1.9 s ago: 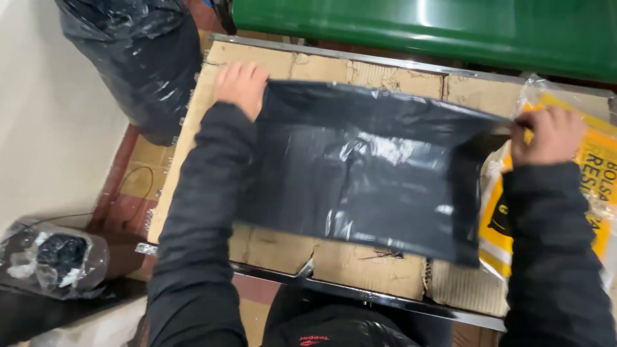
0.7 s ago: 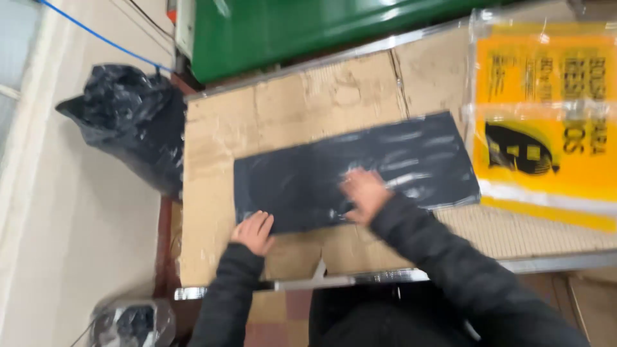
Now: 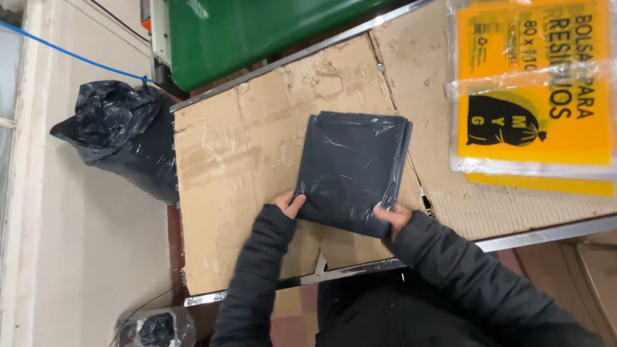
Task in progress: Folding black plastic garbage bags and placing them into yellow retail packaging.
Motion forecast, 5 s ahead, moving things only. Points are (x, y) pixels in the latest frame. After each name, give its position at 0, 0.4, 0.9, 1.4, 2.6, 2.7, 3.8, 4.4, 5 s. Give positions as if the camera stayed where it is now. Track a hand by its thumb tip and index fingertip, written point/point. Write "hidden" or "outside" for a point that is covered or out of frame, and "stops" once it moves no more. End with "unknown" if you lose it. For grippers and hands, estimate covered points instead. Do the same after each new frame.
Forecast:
folded black garbage bags: (352, 172) (352, 178) (400, 199) (398, 242) (544, 248) (503, 250) (443, 187) (376, 215) (390, 213)
yellow printed retail package: (535, 87) (535, 87) (535, 87) (518, 90) (464, 125) (430, 129) (343, 108) (328, 113) (374, 163)
left hand: (298, 194)/(308, 200) (313, 167)/(296, 164) (423, 141)/(424, 132) (491, 144)/(488, 137) (398, 152)/(397, 145) (362, 130)/(358, 129) (332, 178)/(329, 171) (314, 194)/(311, 197) (348, 242)/(341, 242)
right hand: (376, 210)/(366, 203) (397, 206)/(399, 201) (416, 180)/(406, 158) (402, 206)/(395, 203) (613, 290)/(606, 269) (570, 284)/(561, 263) (467, 220)/(465, 201) (409, 144)/(412, 144) (456, 201)/(453, 207)

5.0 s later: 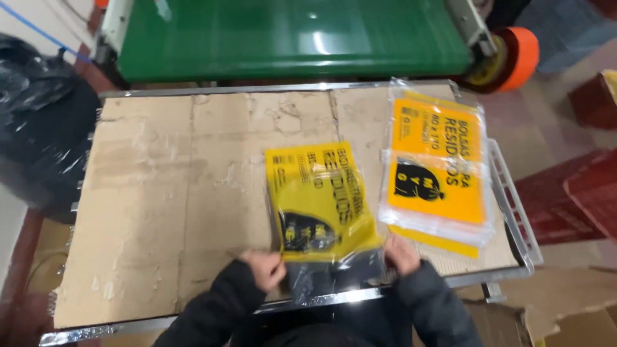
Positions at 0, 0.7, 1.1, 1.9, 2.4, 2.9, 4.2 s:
yellow printed retail package: (321, 202) (372, 252) outside hidden hidden hidden hidden
folded black garbage bags: hidden hidden hidden hidden hidden (260, 35) (281, 170)
left hand: (284, 276)/(277, 275) (304, 276)/(299, 274) (297, 172)/(295, 182) (282, 91)/(282, 96) (279, 87)/(281, 93) (258, 89)/(268, 89) (173, 145)/(153, 110)
right hand: (387, 251)/(383, 256) (417, 261)/(403, 251) outside (389, 220)/(391, 238) (390, 218)/(393, 235) (388, 217)/(393, 235) (394, 184)/(393, 182)

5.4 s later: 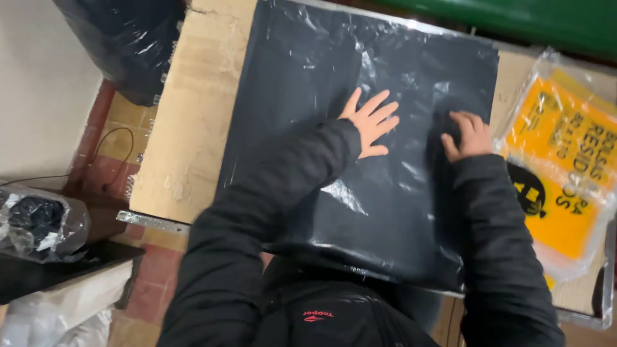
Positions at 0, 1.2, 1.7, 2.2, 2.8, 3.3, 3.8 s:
folded black garbage bags: (362, 145) (358, 174) (354, 186) (354, 160) (356, 161) (369, 194) (385, 208)
left hand: (374, 151)/(378, 119) (224, 35)/(267, 59) (269, 75)/(274, 62) (225, 173)/(233, 163) (321, 161)/(309, 120) (279, 243)/(277, 235) (326, 192)/(319, 193)
right hand: (446, 139)/(456, 118) (488, 117)/(494, 106) (463, 118)/(465, 107) (466, 217)/(462, 208) (405, 164)/(427, 142) (320, 250)/(329, 218) (375, 267)/(369, 254)

